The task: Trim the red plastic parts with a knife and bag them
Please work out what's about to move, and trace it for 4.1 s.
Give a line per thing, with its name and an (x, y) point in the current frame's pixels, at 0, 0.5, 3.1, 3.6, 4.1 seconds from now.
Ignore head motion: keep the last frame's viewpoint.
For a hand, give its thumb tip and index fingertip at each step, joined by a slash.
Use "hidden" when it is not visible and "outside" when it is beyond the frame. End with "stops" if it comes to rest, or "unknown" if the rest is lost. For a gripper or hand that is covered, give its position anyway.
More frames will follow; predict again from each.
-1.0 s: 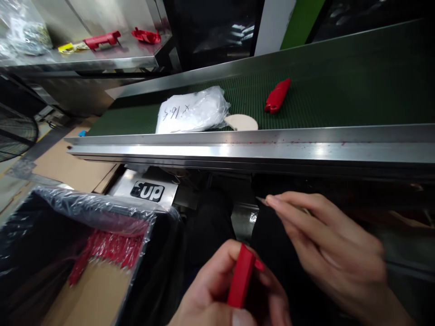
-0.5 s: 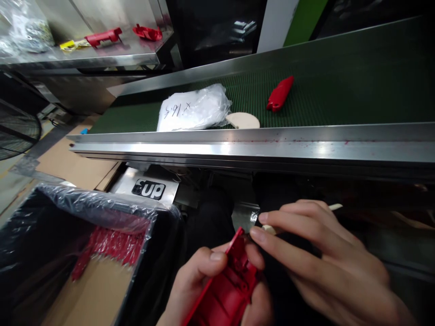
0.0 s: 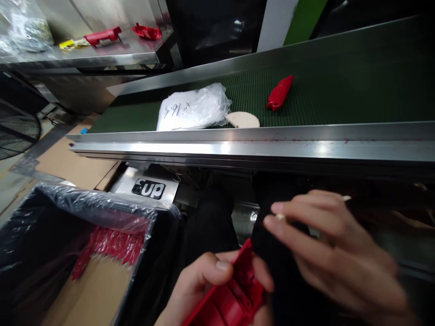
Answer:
red plastic housing: (228, 294) (213, 232) hidden hidden (177, 224)
cream-handled trimming knife: (309, 209) (275, 267) (336, 104) stops
small clear plastic bag: hidden hidden hidden (189, 110) (194, 207)
left hand: (227, 263)/(254, 281) (203, 198)/(224, 187) unknown
right hand: (289, 228)/(266, 224) (271, 280)/(241, 274) (198, 108)/(205, 111) (186, 107)/(197, 115) (210, 216)/(206, 225)

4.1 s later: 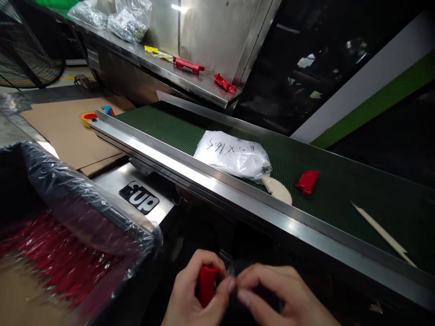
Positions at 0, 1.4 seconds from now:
red plastic housing: (207, 285) (255, 299)
small clear plastic bag: (230, 269) (245, 271)
left hand: (230, 277)/(223, 279) (226, 267)/(224, 273)
right hand: (247, 290)/(241, 302) outside

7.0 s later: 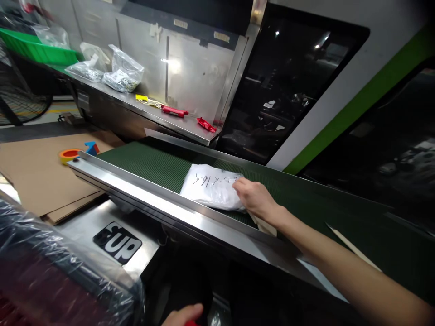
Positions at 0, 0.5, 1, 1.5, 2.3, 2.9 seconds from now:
red plastic housing: hidden (186, 309) (226, 230) (220, 287) outside outside
small clear plastic bag: hidden (260, 200) (254, 235) (259, 302) outside outside
right hand: (229, 194)/(232, 192) (252, 202)/(247, 201) (269, 232)/(261, 241) (281, 294)/(273, 298) outside outside

